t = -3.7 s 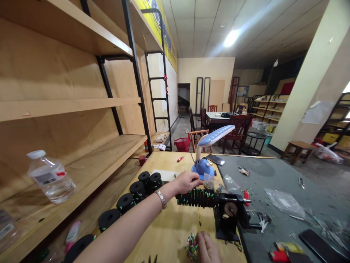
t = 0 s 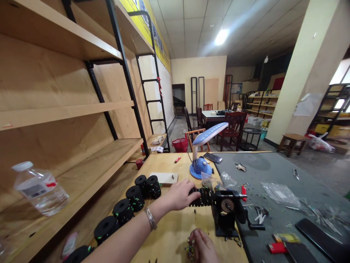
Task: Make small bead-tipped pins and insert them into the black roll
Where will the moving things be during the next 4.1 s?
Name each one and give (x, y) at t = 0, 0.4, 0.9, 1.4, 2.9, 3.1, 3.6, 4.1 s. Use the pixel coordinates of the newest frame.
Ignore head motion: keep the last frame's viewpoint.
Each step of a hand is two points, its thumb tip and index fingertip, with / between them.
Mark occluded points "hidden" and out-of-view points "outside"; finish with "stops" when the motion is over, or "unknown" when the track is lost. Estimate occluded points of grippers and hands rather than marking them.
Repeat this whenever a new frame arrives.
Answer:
right hand: (195, 228)/(192, 240) (197, 214)/(193, 223) (196, 212)/(193, 221) (196, 208)/(192, 217) (196, 208)/(192, 218) (195, 208)/(191, 218) (196, 209)/(192, 220) (198, 210)/(194, 221)

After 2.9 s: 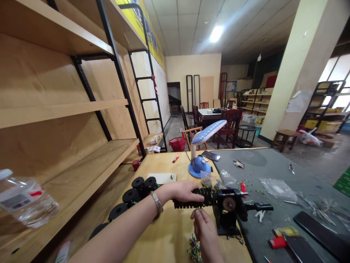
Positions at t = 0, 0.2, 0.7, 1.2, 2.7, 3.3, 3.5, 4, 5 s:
small bead-tipped pin: hidden hidden hidden hidden (215, 257) (211, 253) (211, 253) (213, 250) (200, 206)
left hand: (204, 201)/(198, 196) (202, 194)/(196, 193) (200, 197)/(198, 193) (198, 206)/(197, 195) stops
right hand: (197, 209)/(193, 219) (197, 209)/(193, 219) (197, 210)/(194, 222) (199, 211)/(196, 223) (221, 258)/(217, 262) (218, 257)/(212, 257) (218, 258)/(213, 258) (217, 248)/(214, 254) (200, 207)/(201, 212)

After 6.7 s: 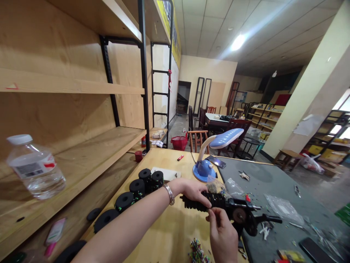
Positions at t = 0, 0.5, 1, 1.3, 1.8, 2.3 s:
left hand: (211, 209)/(206, 201) (212, 209)/(208, 203) (211, 209)/(207, 203) (211, 209)/(208, 203) (212, 219)/(211, 200) (210, 214)/(212, 201)
right hand: (210, 210)/(209, 214) (211, 222)/(211, 221) (210, 215)/(208, 218) (209, 216)/(206, 217) stops

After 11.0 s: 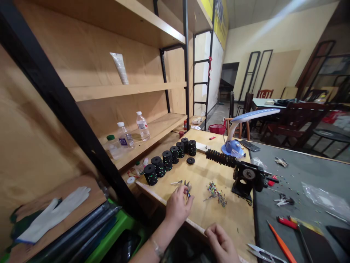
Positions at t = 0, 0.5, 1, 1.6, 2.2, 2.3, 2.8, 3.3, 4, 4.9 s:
small bundle of thin pins: (186, 190) (187, 187) (201, 211) (200, 226) (199, 225) (198, 224) (196, 225) (196, 225) (196, 227) (200, 230)
left hand: (191, 196)/(189, 193) (187, 189)/(189, 187) (204, 215)/(201, 218) (207, 226)/(200, 231) (206, 226)/(201, 227) (206, 226)/(202, 226) (205, 224)/(201, 229) (202, 222)/(199, 227) (202, 224)/(200, 229) (204, 230)/(204, 236)

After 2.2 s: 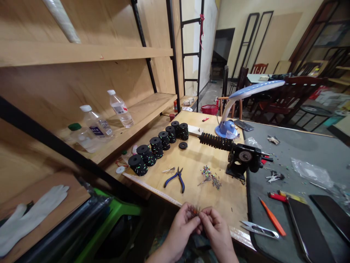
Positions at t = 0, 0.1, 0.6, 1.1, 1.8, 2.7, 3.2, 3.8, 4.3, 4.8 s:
left hand: (202, 216)/(197, 215) (202, 216)/(197, 213) (200, 214)/(197, 217) (198, 211)/(194, 214) (197, 213)/(195, 216) (199, 217)/(200, 222) (197, 211)/(198, 210) (184, 191)/(188, 191) (198, 209)/(200, 202) (202, 205)/(201, 212)
right hand: (200, 212)/(201, 218) (201, 212)/(201, 219) (201, 213)/(201, 221) (202, 215)/(203, 225) (200, 213)/(201, 224) (203, 210)/(205, 220) (198, 216)/(203, 224) (206, 212)/(209, 220) (209, 211)/(210, 220) (211, 212)/(209, 209)

